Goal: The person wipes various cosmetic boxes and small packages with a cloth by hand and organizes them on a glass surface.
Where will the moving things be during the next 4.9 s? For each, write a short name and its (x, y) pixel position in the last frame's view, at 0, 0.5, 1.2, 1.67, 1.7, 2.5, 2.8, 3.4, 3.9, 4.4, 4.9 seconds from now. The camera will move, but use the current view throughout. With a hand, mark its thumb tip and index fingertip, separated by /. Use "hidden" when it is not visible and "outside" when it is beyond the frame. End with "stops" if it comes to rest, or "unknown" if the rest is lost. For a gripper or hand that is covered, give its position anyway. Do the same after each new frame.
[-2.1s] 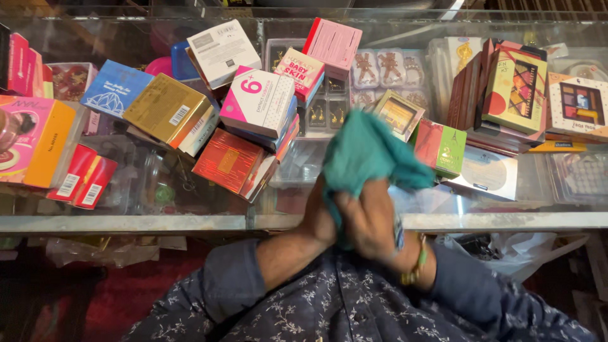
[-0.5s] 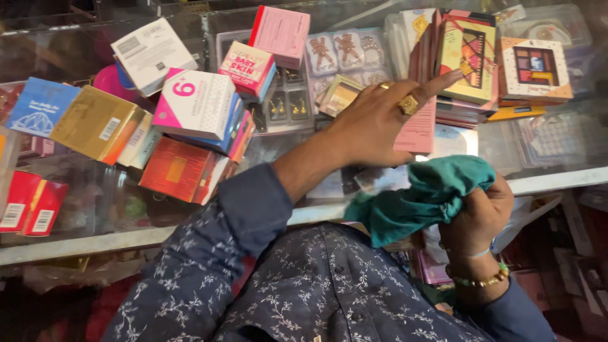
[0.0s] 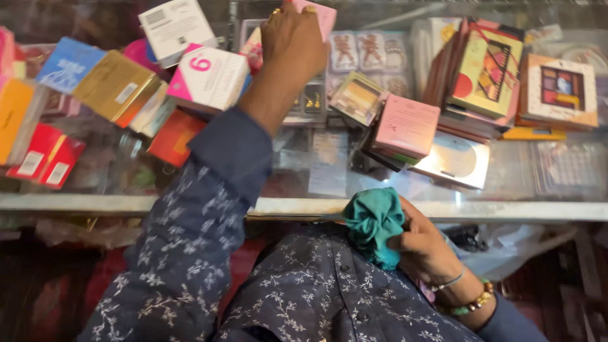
teal cloth: (374, 223) (355, 219) (302, 157) (304, 178) (308, 169) (278, 148) (254, 152) (253, 116) (268, 134) (351, 151) (309, 168)
pink and cream Baby Skin box: (253, 48) (287, 32) (272, 169) (262, 130) (267, 131) (261, 148) (258, 121) (254, 145) (263, 152) (274, 160) (260, 158)
left hand: (325, 40)/(313, 14) (293, 57)/(280, 5) (288, 183)/(267, 128) (236, 134)/(271, 120) (238, 135)/(274, 123) (253, 182)/(284, 138) (256, 154)/(280, 121) (254, 156)/(286, 136) (265, 175)/(291, 135) (280, 214)/(269, 123) (276, 197)/(240, 107)
right hand: (394, 241)/(376, 198) (370, 230)/(358, 214) (294, 111)/(284, 114) (315, 175)/(308, 162) (317, 165)/(312, 153) (280, 153)/(295, 98) (246, 187)/(269, 122) (237, 174)/(248, 103) (264, 196)/(258, 149) (367, 105)/(353, 91) (306, 146)/(301, 140)

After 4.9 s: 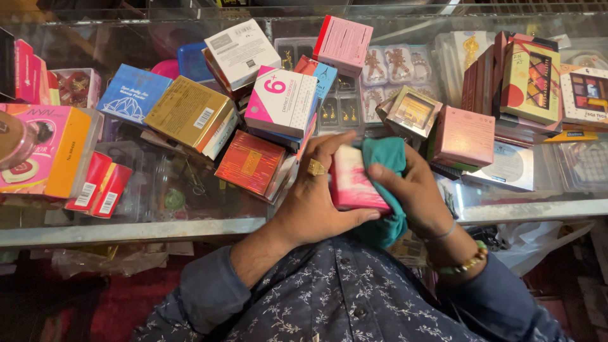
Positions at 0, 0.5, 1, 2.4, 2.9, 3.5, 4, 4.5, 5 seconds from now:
teal cloth: (386, 185) (385, 161) (388, 166) (439, 213) (425, 207) (402, 193) (378, 199) (384, 135) (404, 150)
pink and cream Baby Skin box: (356, 181) (356, 196) (381, 222) (471, 127) stops
blue and red 2 in 1 box: (316, 76) (316, 76) (316, 76) (322, 72) (360, 111) (381, 181) (345, 187) (360, 194) (381, 199)
left hand: (375, 218)/(345, 133) (370, 205)/(351, 132) (388, 236)/(359, 130) (368, 87)/(350, 54) (360, 138)/(352, 105) (377, 201)/(360, 165) (326, 190)/(331, 136) (347, 192)/(354, 158) (378, 236)/(355, 154)
right hand: (384, 165)/(374, 159) (386, 192)/(375, 144) (405, 172)/(380, 168) (447, 198)/(430, 196) (458, 174)/(428, 172) (391, 181)/(393, 153) (370, 170)/(368, 160) (366, 164)/(363, 106) (454, 88)/(420, 88)

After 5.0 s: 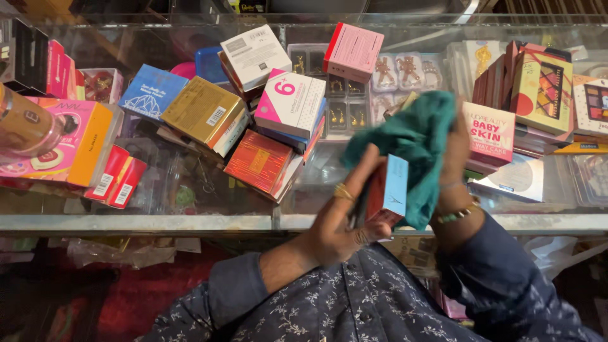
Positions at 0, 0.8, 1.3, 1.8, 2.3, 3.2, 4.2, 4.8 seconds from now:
teal cloth: (415, 152) (355, 214) (416, 172) (391, 194) (386, 214) (420, 189) (408, 213) (393, 218)
blue and red 2 in 1 box: (388, 191) (362, 158) (373, 171) (365, 166) (365, 169) (400, 175) (501, 118) (501, 118)
pink Wonder box with red edge: (353, 51) (353, 51) (353, 51) (353, 51) (353, 51) (353, 51) (351, 45) (400, 47)
left hand: (385, 231)/(367, 152) (380, 202)/(365, 147) (400, 189)/(389, 145) (366, 156)/(374, 148) (392, 212)/(355, 122) (402, 172)/(410, 145) (417, 46)/(395, 15) (425, 87)/(373, 35)
right hand: (467, 92)/(434, 92) (382, 164)/(361, 162) (392, 208)/(411, 135) (367, 214)/(383, 168) (391, 169)/(372, 168) (419, 195)/(410, 172) (419, 204)/(406, 192) (407, 204)/(396, 193)

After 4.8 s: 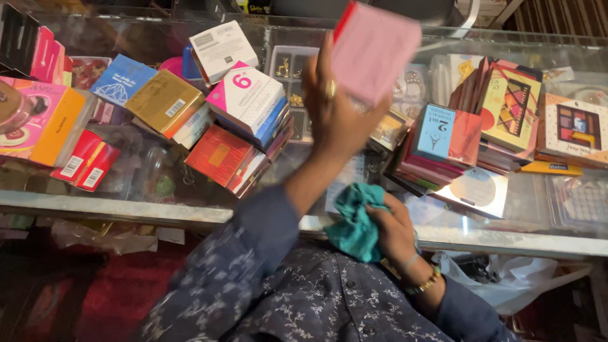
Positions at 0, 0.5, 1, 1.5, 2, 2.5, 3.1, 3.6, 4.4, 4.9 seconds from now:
teal cloth: (357, 221) (313, 184) (285, 200) (339, 157) (354, 161) (362, 186) (272, 174) (296, 183) (364, 222) (338, 170)
pink Wonder box with red edge: (372, 52) (259, 191) (242, 218) (287, 198) (292, 189) (316, 160) (332, 167) (324, 168) (310, 170) (309, 151)
left hand: (384, 93)/(324, 38) (309, 247)/(238, 185) (274, 245)/(238, 134) (265, 184)/(282, 116) (265, 184)/(285, 106) (319, 188)/(306, 153) (303, 199)/(300, 174) (302, 201)/(304, 174) (331, 233)/(290, 139) (290, 166)/(329, 159)
right hand: (371, 208)/(362, 197) (296, 179)/(311, 154) (294, 241)/(279, 195) (327, 169)/(328, 134) (354, 167)/(354, 144) (382, 173)/(376, 166) (296, 188)/(295, 154) (322, 189)/(317, 161) (352, 217)/(367, 183) (327, 222)/(347, 170)

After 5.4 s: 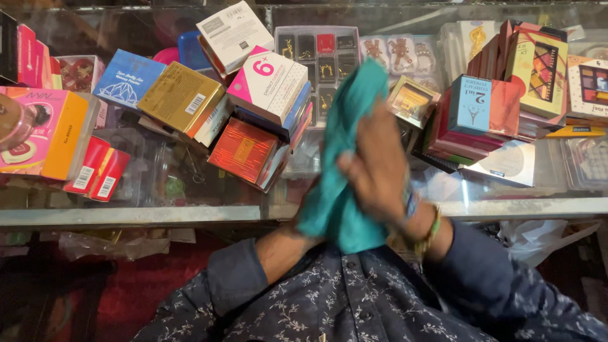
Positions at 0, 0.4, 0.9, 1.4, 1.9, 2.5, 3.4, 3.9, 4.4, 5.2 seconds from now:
teal cloth: (347, 161) (370, 156) (368, 202) (358, 184) (380, 181) (438, 184) (361, 200) (353, 188) (444, 261) (504, 287)
pink Wonder box with red edge: (331, 150) (325, 151) (316, 152) (331, 145) (332, 159) (379, 198) (356, 171) (378, 164) (475, 156) (529, 223)
left hand: (323, 171)/(360, 160) (316, 173)/(349, 150) (274, 158)/(309, 122) (312, 133)/(359, 133) (297, 147)/(341, 137) (317, 163)/(368, 160) (340, 192)/(360, 176) (352, 197)/(364, 175) (442, 164)/(442, 115) (497, 267)/(528, 210)
right hand: (346, 163)/(358, 119) (327, 210)/(339, 166) (368, 189)/(378, 157) (367, 204)/(374, 183) (372, 205)/(372, 194) (421, 203)/(408, 170) (354, 214)/(355, 176) (374, 217)/(364, 194) (462, 266)/(462, 248) (523, 252)/(493, 229)

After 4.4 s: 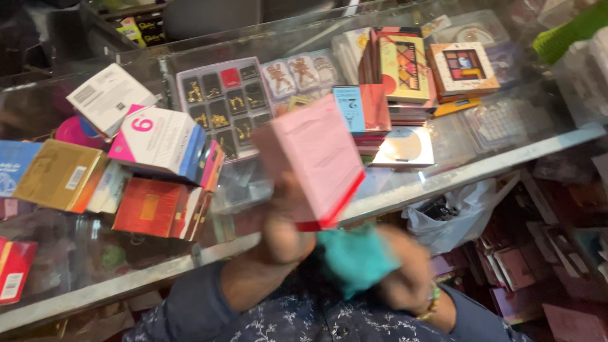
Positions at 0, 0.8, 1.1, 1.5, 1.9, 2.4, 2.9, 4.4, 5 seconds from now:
teal cloth: (355, 256) (422, 261) (416, 258) (346, 253) (303, 238) (343, 234) (353, 225) (243, 181) (129, 245)
pink Wonder box with red edge: (312, 163) (420, 198) (406, 194) (296, 212) (235, 190) (284, 35) (323, 63) (228, 103) (228, 103)
white and magenta 6+ box: (152, 138) (152, 138) (152, 138) (152, 138) (152, 138) (152, 138) (152, 138) (136, 179) (239, 175)
left hand: (286, 178)/(301, 124) (411, 244)/(423, 185) (407, 245)/(399, 186) (316, 248)/(283, 198) (263, 213)/(228, 174) (301, 64)/(263, 30) (308, 88)/(324, 45) (152, 205)/(9, 163) (182, 225)/(201, 186)
right hand: (373, 256)/(366, 239) (428, 224)/(404, 209) (417, 216)/(390, 197) (320, 217)/(307, 218) (288, 218)/(280, 218) (332, 216)/(329, 209) (344, 210)/(339, 201) (261, 177)/(242, 129) (150, 239)/(113, 201)

